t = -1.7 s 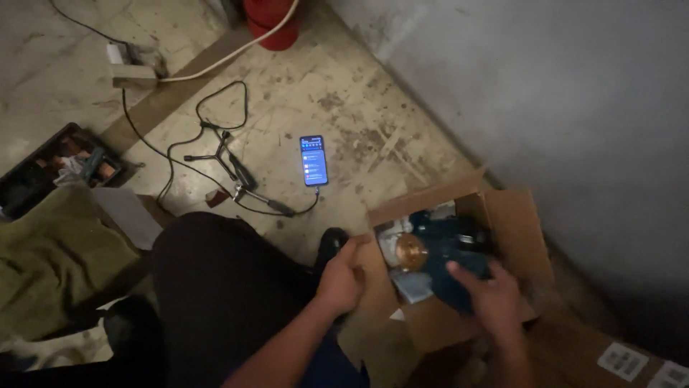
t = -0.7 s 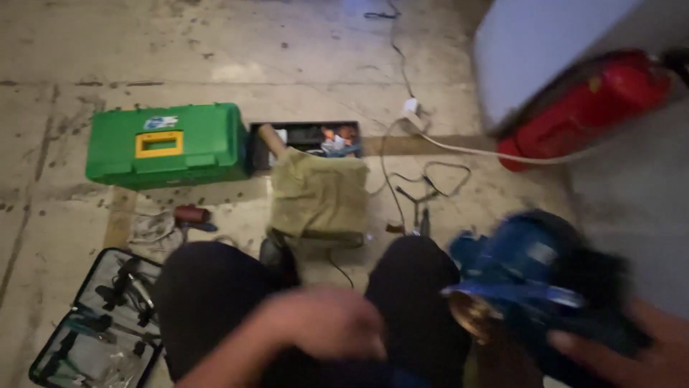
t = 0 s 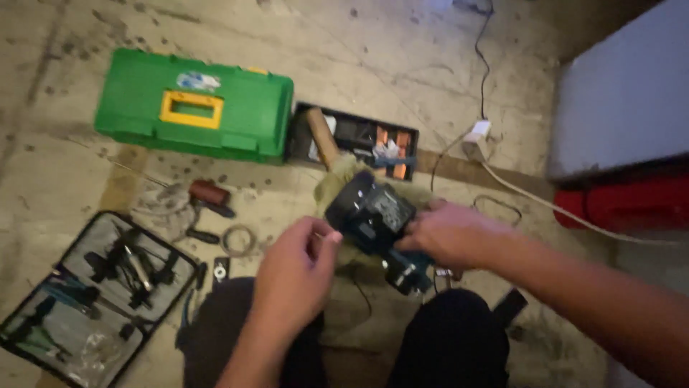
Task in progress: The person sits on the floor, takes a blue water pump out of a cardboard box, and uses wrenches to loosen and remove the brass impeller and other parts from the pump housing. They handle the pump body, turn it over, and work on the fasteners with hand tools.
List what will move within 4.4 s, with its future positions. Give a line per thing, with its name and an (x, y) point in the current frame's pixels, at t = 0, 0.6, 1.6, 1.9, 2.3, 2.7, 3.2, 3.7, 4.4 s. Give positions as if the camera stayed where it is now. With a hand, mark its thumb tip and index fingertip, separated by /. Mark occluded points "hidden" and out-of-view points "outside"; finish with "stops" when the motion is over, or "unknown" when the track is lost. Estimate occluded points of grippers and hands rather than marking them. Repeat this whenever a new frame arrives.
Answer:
blue water pump: (379, 228) (367, 214) (356, 214) (373, 210) (380, 219) (388, 219) (392, 228) (395, 230) (400, 231)
small dark round cap: hidden hidden hidden hidden (494, 286) (489, 237) (444, 215) (452, 216) (450, 208)
left hand: (332, 241)/(330, 240) (394, 280)/(388, 219) (374, 259)/(364, 207) (404, 245)/(379, 211) (430, 271)/(399, 216) (412, 276)/(390, 217) (362, 228)/(356, 204) (360, 220)/(354, 201) (360, 218)/(354, 202)
right hand: (440, 253)/(407, 244) (481, 213)/(479, 177) (430, 307)/(434, 307) (438, 304)/(435, 306) (490, 288)/(492, 282) (492, 239)/(488, 222) (447, 207)/(448, 196) (454, 198)/(455, 190) (447, 197)/(452, 189)

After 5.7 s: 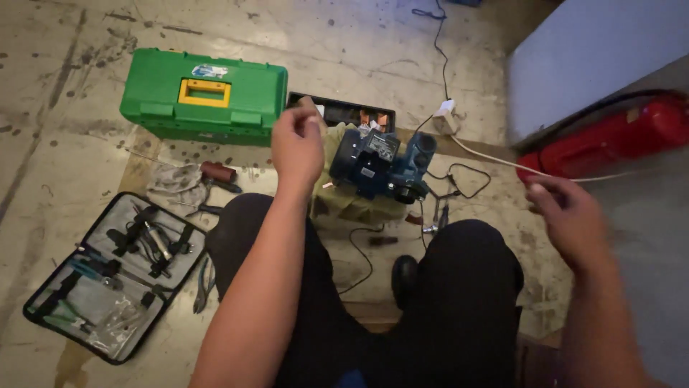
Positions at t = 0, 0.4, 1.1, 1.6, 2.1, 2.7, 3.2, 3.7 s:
blue water pump: (382, 164) (382, 164) (382, 164) (378, 167) (376, 166) (381, 170) (369, 152) (356, 151)
left hand: (314, 124)/(313, 118) (346, 180)/(341, 180) (339, 188)/(328, 186) (337, 193)/(328, 191) (424, 199)/(390, 168) (361, 126)/(344, 146) (341, 110)/(336, 114) (332, 117)/(313, 124)
right hand: (537, 192)/(531, 183) (507, 177)/(501, 165) (449, 149)/(453, 147) (432, 137)/(433, 136) (414, 111)/(397, 147) (394, 118)/(400, 112) (373, 107)/(370, 98) (351, 98)/(346, 92)

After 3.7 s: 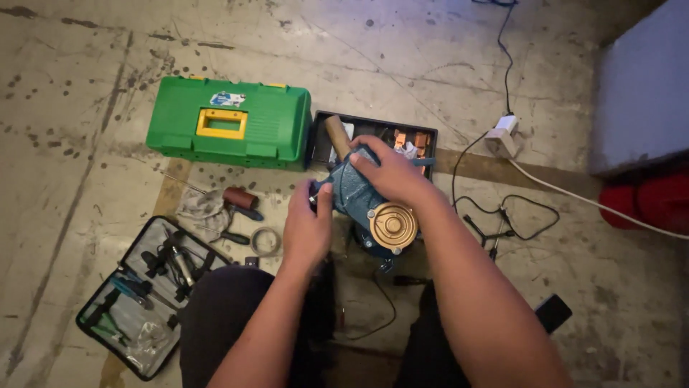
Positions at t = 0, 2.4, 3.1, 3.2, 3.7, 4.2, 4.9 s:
blue water pump: (368, 207) hidden (327, 208) (337, 205) (373, 215) (391, 216) (387, 213)
chrome ratchet wrench: hidden (473, 292) (472, 295) (494, 288) (479, 226) (439, 222) (429, 218)
right hand: (353, 158)/(352, 145) (489, 288)/(489, 288) (490, 310)/(494, 306) (509, 309)/(516, 306) (480, 264)/(479, 226) (426, 252)/(430, 221) (402, 248)/(420, 216)

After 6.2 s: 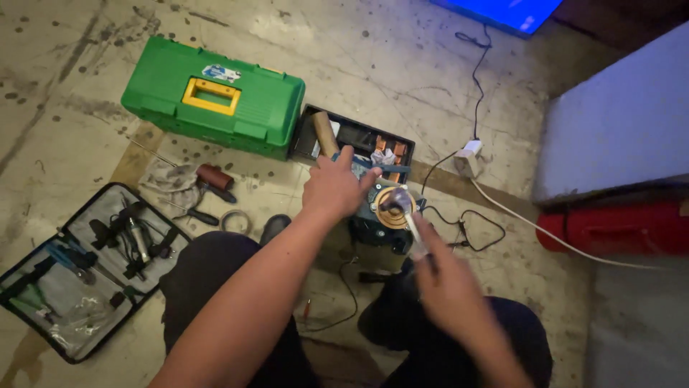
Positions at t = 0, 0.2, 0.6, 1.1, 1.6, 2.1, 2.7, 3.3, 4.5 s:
chrome ratchet wrench: (412, 228) (401, 230) (384, 225) (387, 229) (388, 229) (386, 230) (372, 228) (384, 226) (427, 210)
right hand: (421, 265)/(416, 216) (403, 267)/(405, 219) (368, 265)/(395, 221) (381, 270)/(396, 223) (375, 272)/(396, 227) (367, 270)/(398, 226) (360, 272)/(383, 225) (370, 268)/(397, 223) (433, 226)/(429, 206)

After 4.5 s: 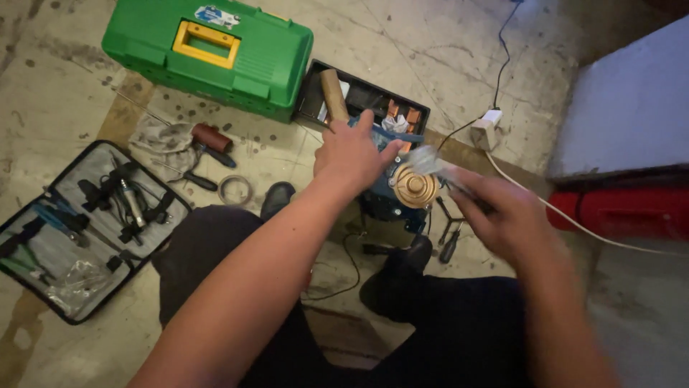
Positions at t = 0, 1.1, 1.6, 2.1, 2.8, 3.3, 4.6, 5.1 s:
chrome ratchet wrench: (452, 181) (428, 233) (430, 233) (449, 229) (398, 202) (475, 186) (461, 183) (433, 116)
left hand: (398, 143)/(365, 123) (399, 141)/(365, 119) (397, 140)/(363, 123) (394, 139)/(362, 120) (387, 154)/(370, 127) (397, 146)/(369, 127) (398, 144)/(369, 123) (393, 149)/(367, 119)
right hand: (457, 200)/(454, 177) (409, 259)/(439, 225) (409, 261)/(441, 226) (433, 267)/(457, 212) (399, 150)/(388, 151) (474, 209)/(473, 216) (479, 207)/(475, 197) (457, 104)/(455, 100)

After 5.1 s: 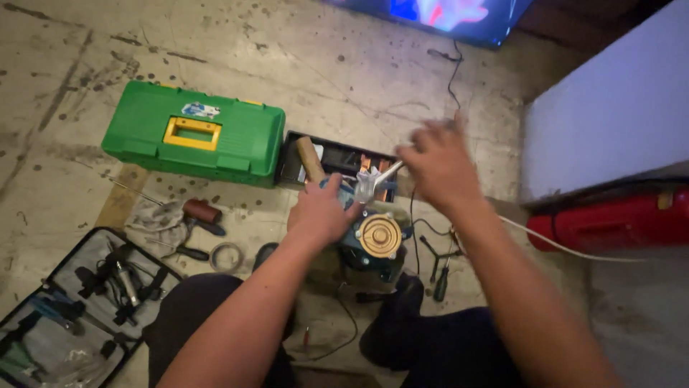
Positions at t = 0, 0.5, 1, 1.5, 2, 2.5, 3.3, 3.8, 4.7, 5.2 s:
blue water pump: (366, 233) (359, 228) (327, 235) (322, 234) (348, 228) (364, 234) (350, 232) stops
chrome ratchet wrench: (388, 172) (465, 313) hidden hidden hidden hidden hidden hidden hidden hidden
black Y-shaped socket wrench: (436, 257) (436, 257) (436, 257) (436, 254) (467, 256) (430, 186) (392, 198) (390, 195) (392, 200) (386, 191)
left hand: (360, 203)/(337, 180) (353, 198)/(314, 162) (323, 183)/(295, 168) (318, 182)/(297, 182) (335, 174)/(306, 154) (361, 204)/(369, 189) (369, 216)/(369, 206) (384, 210)/(396, 193) (394, 210)/(392, 204) (388, 209)/(387, 198)
right hand: (405, 160)/(403, 157) (481, 341)/(475, 340) (458, 363)/(457, 364) (428, 267)/(430, 269) (453, 258)/(453, 266) (417, 205)/(413, 203) (387, 204)/(384, 202) (382, 208)/(380, 206) (392, 220)/(381, 223) (385, 206)/(385, 200)

